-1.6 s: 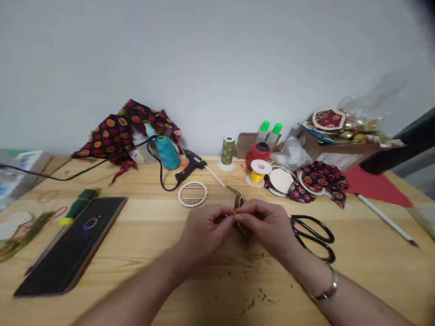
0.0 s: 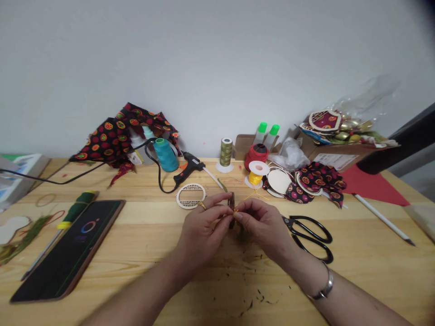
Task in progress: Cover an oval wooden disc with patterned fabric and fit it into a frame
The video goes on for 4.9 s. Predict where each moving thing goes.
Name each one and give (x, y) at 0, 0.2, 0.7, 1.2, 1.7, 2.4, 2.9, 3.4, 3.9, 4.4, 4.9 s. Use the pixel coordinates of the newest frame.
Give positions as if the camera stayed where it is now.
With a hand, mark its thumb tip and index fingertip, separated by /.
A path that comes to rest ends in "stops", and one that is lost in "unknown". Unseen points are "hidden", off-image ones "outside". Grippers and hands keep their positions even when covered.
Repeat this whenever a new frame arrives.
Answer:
right hand: (234, 215)/(237, 214) (234, 215)/(237, 215) (233, 218)/(238, 218) (244, 220)/(231, 219) (244, 225)/(230, 221) (241, 220)/(234, 220) (238, 217)/(237, 223) (237, 215)/(237, 220) (236, 215)/(236, 220) (234, 216)/(233, 218) (237, 214)/(233, 218)

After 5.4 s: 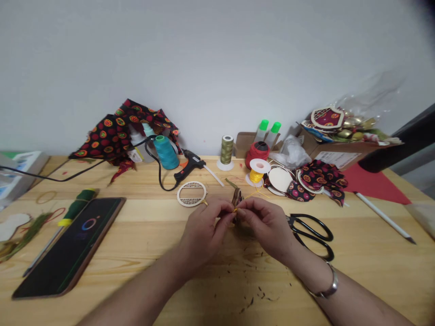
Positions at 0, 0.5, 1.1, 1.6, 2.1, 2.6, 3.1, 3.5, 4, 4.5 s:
fabric-covered wooden ornament with yellow cord and green tassel: (237, 206) (237, 206) (237, 206) (236, 206) (236, 206) (237, 205) (235, 207) (233, 210) (229, 209) (228, 211)
left hand: (229, 214)/(234, 215) (232, 211)/(236, 214) (233, 210)/(233, 215) (231, 211)/(233, 215) (232, 210)/(233, 212) (237, 212)/(234, 215) (232, 213)/(229, 221) (230, 224)/(233, 232) stops
right hand: (240, 211)/(236, 215) (240, 210)/(237, 212) (238, 210)/(236, 213) (238, 211)/(235, 212) (237, 211)/(234, 210) (238, 211)/(236, 214) (241, 200)/(240, 208) (202, 173)/(190, 173) (175, 171)/(177, 167) (176, 170)/(179, 167)

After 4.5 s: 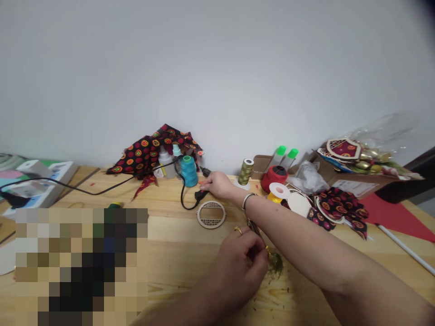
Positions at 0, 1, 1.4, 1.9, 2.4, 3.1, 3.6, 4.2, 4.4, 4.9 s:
fabric-covered wooden ornament with yellow cord and green tassel: (256, 237) (260, 236) (261, 233) (263, 234) stops
left hand: (259, 253)/(264, 261) (259, 244)/(260, 254) (258, 236)/(260, 247) (261, 238)/(263, 242) (259, 235)/(260, 238) (262, 241)/(264, 247) (261, 241)/(264, 248) (261, 241)/(266, 244) (259, 242)/(268, 245) (258, 244)/(270, 246)
right hand: (198, 188)/(199, 184) (270, 224)/(262, 225) (266, 242)/(261, 239) (266, 236)/(264, 237) (267, 235)/(267, 234) (266, 244)/(268, 239) (268, 244)/(267, 239) (267, 239)/(268, 240) (268, 241)/(270, 244) (265, 240)/(268, 244)

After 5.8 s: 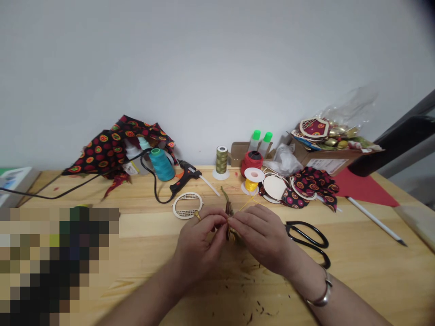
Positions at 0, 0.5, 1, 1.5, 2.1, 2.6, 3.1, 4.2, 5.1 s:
left hand: (222, 223)/(228, 225) (225, 225)/(232, 227) (223, 223)/(230, 223) (222, 223)/(229, 223) (221, 224)/(231, 224) (221, 228)/(228, 231) (232, 230)/(228, 229) (226, 224)/(231, 222) (225, 224)/(229, 226)
right hand: (238, 229)/(228, 225) (239, 225)/(232, 226) (238, 219)/(232, 226) (232, 220)/(232, 227) (232, 220)/(233, 226) (233, 214)/(236, 220) (234, 215)/(236, 220) (233, 212)/(234, 222) (234, 217)/(237, 224)

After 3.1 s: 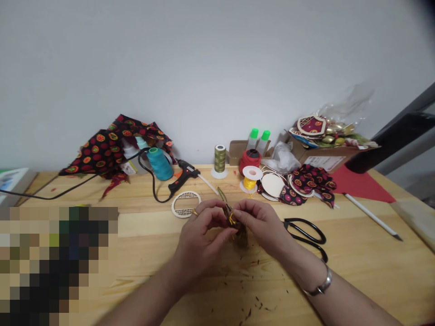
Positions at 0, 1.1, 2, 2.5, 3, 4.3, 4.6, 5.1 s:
left hand: (230, 228)/(226, 227) (224, 222)/(229, 220) (223, 222)/(227, 224) (227, 226)/(229, 225) (222, 224)/(229, 225) (224, 220)/(226, 227) (225, 219)/(227, 226) (227, 221)/(234, 213)
right hand: (232, 213)/(234, 218) (231, 210)/(232, 219) (231, 215)/(235, 222) (229, 219)/(231, 222) (229, 217)/(233, 223) (231, 222)/(229, 228) (233, 223)/(231, 230) (231, 216)/(230, 221)

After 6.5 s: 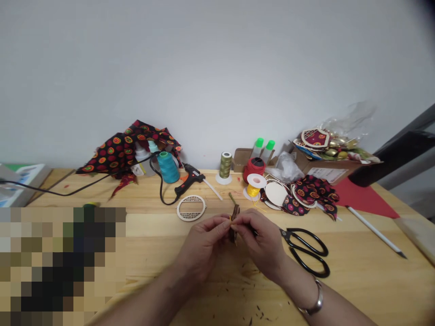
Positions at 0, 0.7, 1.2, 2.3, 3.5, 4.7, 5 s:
fabric-covered wooden ornament with yellow cord and green tassel: (235, 224) (236, 225) (237, 226) (236, 229) (235, 233) stops
left hand: (234, 224)/(234, 227) (235, 226)/(239, 232) (236, 226)/(237, 232) (229, 228)/(234, 235) (236, 230)/(242, 232) stops

